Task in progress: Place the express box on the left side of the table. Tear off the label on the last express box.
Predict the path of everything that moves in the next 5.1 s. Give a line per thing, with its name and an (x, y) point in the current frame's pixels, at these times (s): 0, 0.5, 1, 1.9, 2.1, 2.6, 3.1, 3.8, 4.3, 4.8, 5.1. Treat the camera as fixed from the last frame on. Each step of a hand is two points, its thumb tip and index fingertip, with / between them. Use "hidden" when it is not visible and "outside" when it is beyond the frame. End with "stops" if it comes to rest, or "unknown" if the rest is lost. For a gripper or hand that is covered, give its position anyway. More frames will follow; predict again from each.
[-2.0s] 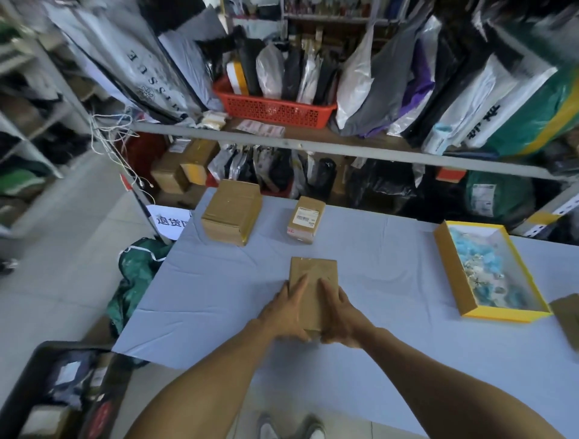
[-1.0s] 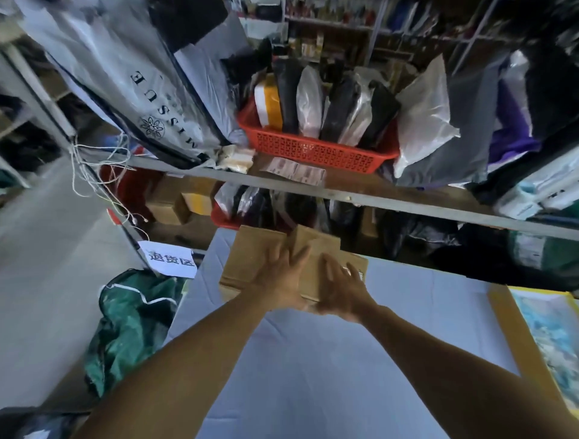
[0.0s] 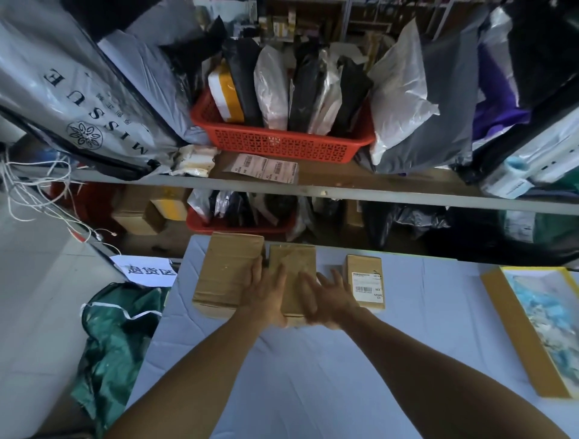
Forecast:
small brown cardboard box: (365, 282) (365, 282) (378, 338) outside outside outside outside outside outside stops
white shipping label: (366, 288) (366, 288) (385, 351) outside outside outside outside outside outside outside outside
left hand: (292, 322)/(285, 259) (354, 310)/(352, 256) (368, 360)/(351, 313) outside outside outside/(352, 437) outside/(357, 438) outside outside outside outside/(357, 438)
right hand: (305, 321)/(303, 269) (363, 315)/(368, 269) (366, 365)/(377, 321) outside outside outside outside outside outside outside outside

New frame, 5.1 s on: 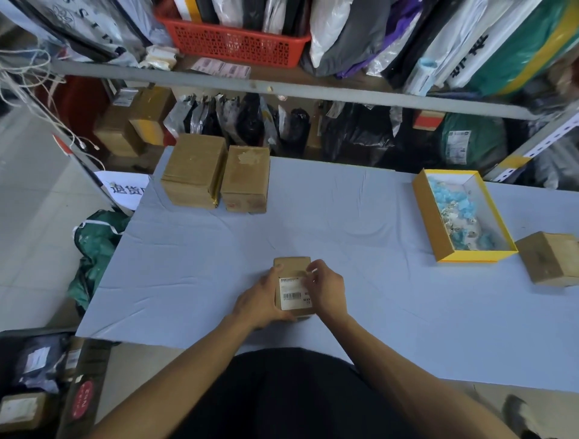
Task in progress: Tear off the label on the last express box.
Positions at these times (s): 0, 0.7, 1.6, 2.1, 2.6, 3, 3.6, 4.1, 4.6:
right hand: (309, 278)/(307, 276) (306, 283)/(305, 281) (303, 281)/(307, 284) (303, 281)/(309, 284) (303, 281)/(306, 268) (303, 281)/(306, 268) (303, 283)/(306, 269) (306, 286)/(306, 282) (307, 289)/(306, 288)

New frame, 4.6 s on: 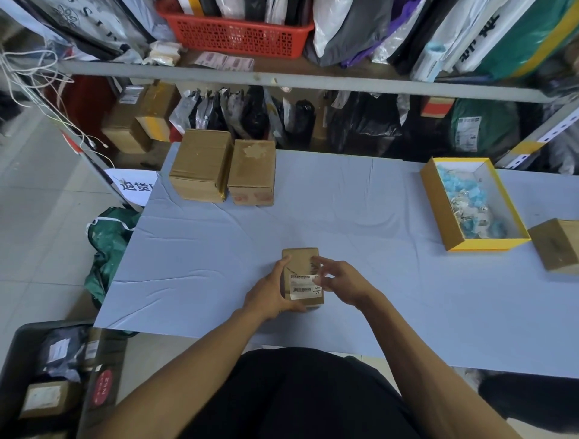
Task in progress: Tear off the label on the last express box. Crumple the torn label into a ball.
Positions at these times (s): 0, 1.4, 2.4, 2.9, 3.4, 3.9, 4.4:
small brown cardboard box: (302, 277) (300, 274) (301, 278) (305, 274) (309, 273) (307, 259) (307, 265)
white shipping label: (306, 286) (289, 217) (317, 225) (330, 228) (323, 238) (317, 225) (304, 187)
left hand: (312, 308)/(290, 255) (292, 277)/(285, 253) (305, 289)/(299, 249) (298, 274)/(278, 242) (306, 303)/(297, 252) (313, 289)/(297, 241) (298, 186)/(301, 181)
right hand: (316, 278)/(315, 277) (289, 262)/(296, 229) (300, 279)/(318, 237) (310, 278)/(331, 239) (308, 302)/(325, 249) (305, 289)/(320, 236) (314, 173)/(314, 178)

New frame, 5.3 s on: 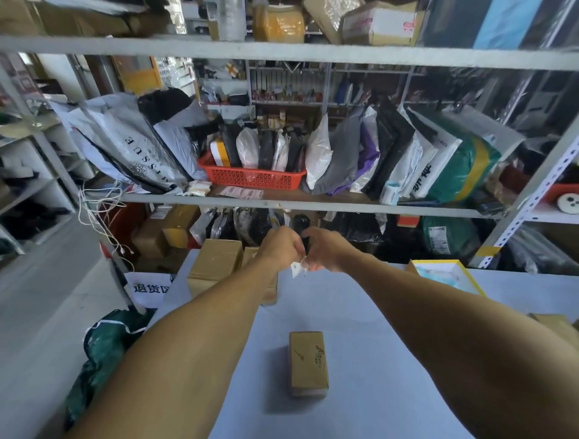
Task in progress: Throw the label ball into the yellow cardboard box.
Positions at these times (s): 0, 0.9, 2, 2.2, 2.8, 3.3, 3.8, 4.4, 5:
white shipping label: (299, 267) (297, 259) (306, 240) (314, 241) (316, 237) (366, 236) hidden hidden hidden
left hand: (300, 255)/(304, 254) (293, 250)/(298, 250) (311, 239)/(305, 239) (309, 239)/(312, 244) (309, 235)/(315, 241) (367, 242)/(364, 236) (484, 244)/(467, 248) (495, 252)/(490, 252) (476, 275)/(466, 239)
right hand: (305, 267)/(302, 238) (300, 276)/(289, 231) (315, 248)/(309, 241) (318, 243)/(319, 241) (317, 236)/(321, 241) (368, 236)/(374, 236) (504, 251)/(506, 247) (508, 260)/(506, 257) (489, 262)/(485, 255)

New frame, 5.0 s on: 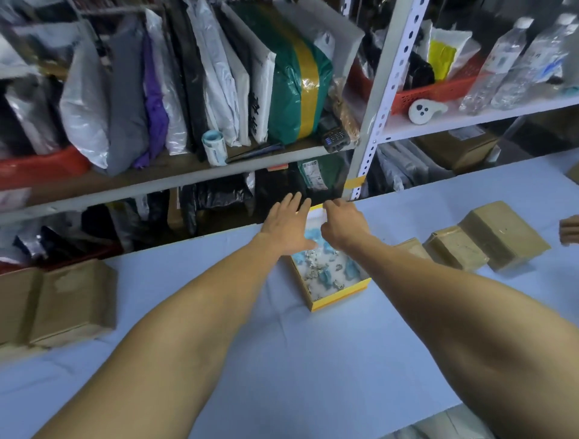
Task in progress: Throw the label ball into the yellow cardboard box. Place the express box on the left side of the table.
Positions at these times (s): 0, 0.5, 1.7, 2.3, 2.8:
small brown cardboard box: (143, 412) (143, 412) (114, 363) (136, 275) (143, 278)
left hand: (318, 243)/(306, 196) (169, 372)/(142, 323) (95, 409)/(86, 355) (122, 298)/(118, 270) (125, 300)/(129, 279)
right hand: (331, 222)/(329, 211) (192, 323)/(187, 299) (123, 399)/(107, 356) (145, 296)/(137, 267) (151, 299)/(144, 270)

